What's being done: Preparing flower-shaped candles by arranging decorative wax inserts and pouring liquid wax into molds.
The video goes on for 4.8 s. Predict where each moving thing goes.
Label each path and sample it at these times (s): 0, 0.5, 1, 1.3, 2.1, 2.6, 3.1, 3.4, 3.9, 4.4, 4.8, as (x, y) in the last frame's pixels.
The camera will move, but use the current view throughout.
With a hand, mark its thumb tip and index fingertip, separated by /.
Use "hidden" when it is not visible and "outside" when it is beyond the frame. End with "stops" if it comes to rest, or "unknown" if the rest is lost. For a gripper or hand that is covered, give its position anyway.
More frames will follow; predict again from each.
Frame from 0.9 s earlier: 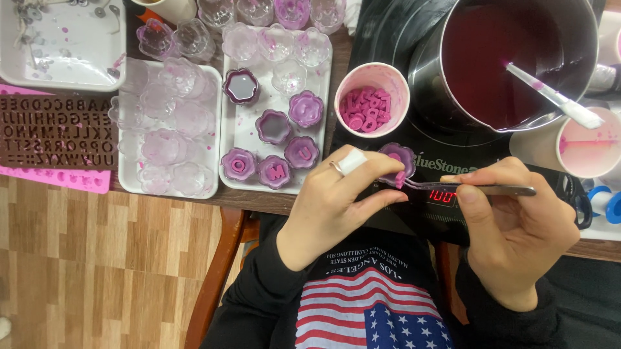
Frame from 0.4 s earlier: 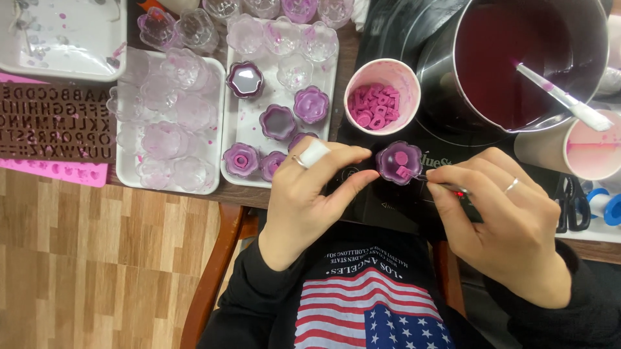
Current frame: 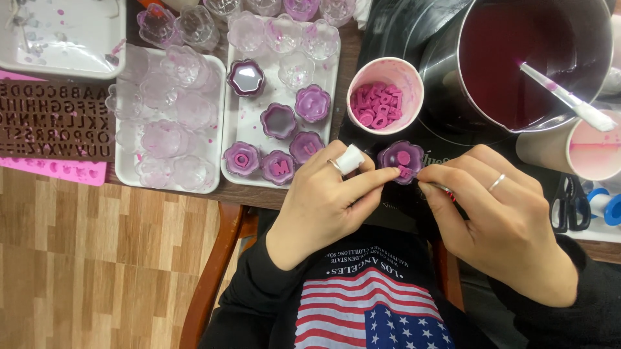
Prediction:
metal tweezers: (441, 188) (438, 189) (438, 190) (454, 187) (457, 187) (458, 187) (454, 190) (456, 193) (456, 193) (466, 195) (479, 188)
left hand: (378, 187)/(396, 169) (381, 189)/(399, 170) (382, 189)/(398, 168) (375, 176)/(390, 160) (372, 169)/(384, 153) (371, 169)/(383, 152) (371, 169)/(383, 152) (371, 169)/(383, 152) (371, 169)/(384, 151) (380, 176)/(385, 156) (413, 205)/(400, 148)
right hand: (424, 181)/(429, 174) (421, 182)/(424, 176) (420, 183)/(422, 174) (440, 182)/(447, 175) (443, 180)/(455, 175) (445, 180)/(457, 175) (443, 183)/(455, 178) (443, 186)/(456, 181) (444, 184)/(456, 180) (454, 188)/(471, 182) (471, 184)/(488, 176)

